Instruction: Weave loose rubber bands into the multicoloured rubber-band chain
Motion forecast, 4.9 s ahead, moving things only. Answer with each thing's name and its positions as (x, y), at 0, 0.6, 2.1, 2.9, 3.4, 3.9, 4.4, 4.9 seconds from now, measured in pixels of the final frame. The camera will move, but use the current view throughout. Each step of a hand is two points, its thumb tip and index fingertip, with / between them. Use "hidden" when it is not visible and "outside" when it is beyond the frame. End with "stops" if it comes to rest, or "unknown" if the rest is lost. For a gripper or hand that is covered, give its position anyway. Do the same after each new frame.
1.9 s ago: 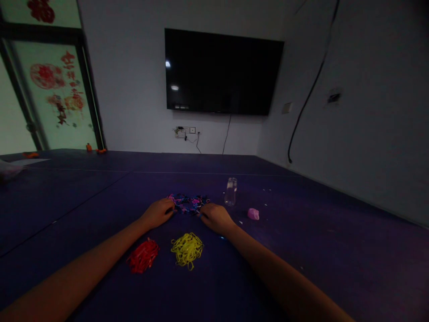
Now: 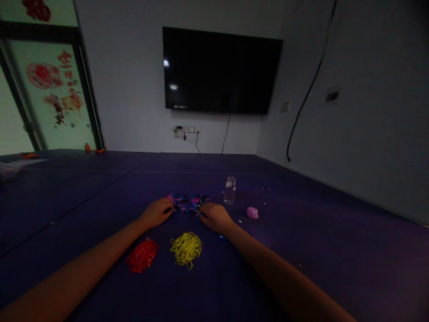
small bunch of blue rubber bands: hidden hidden hidden hidden hidden hidden (206, 208) (220, 233)
left hand: (171, 211)/(172, 213) (171, 210)/(172, 213) (180, 220)/(171, 221) (185, 226)/(173, 222) (186, 226)/(174, 222) (184, 218)/(174, 219) (178, 206)/(173, 211) (177, 206)/(176, 210)
right hand: (199, 216)/(200, 216) (199, 216)/(199, 216) (195, 221)/(177, 223) (188, 228)/(180, 228) (187, 229)/(181, 228) (193, 223)/(190, 220) (206, 210)/(204, 208) (223, 236)/(219, 235)

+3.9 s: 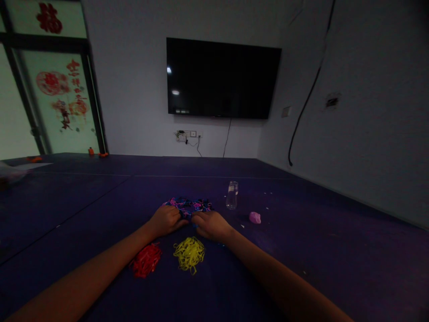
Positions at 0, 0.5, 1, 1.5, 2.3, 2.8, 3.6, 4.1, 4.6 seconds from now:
small bunch of blue rubber bands: hidden (208, 212) (223, 239) (221, 242) (219, 249) (221, 242) (221, 247) (222, 250) (223, 250)
left hand: (187, 223)/(176, 223) (181, 210)/(176, 216) stops
right hand: (196, 228)/(192, 225) (209, 215)/(207, 213) (226, 242)/(222, 241) (226, 244)/(217, 242) (218, 253)/(212, 249) (219, 242)/(225, 242) (230, 242)/(214, 242) (226, 248)/(212, 252) (230, 243)/(215, 240)

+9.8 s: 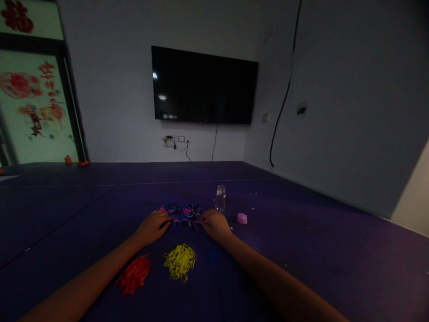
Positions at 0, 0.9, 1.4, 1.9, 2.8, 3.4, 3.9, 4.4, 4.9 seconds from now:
right hand: (203, 222)/(201, 223) (201, 224)/(195, 225) (201, 223)/(198, 225) (202, 223)/(198, 224) (203, 224)/(198, 226) (204, 219)/(194, 215) (205, 220)/(195, 217) (205, 219)/(199, 220) (204, 219)/(199, 220)

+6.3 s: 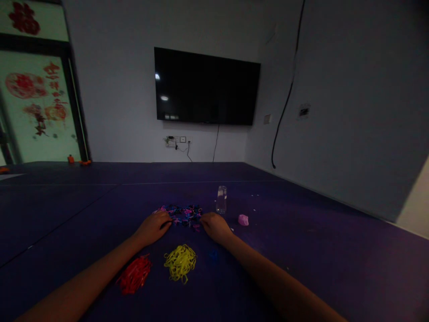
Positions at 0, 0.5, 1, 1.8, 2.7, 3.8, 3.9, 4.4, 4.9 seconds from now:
loose blue rubber bands: hidden hidden hidden (202, 222) (202, 256) stops

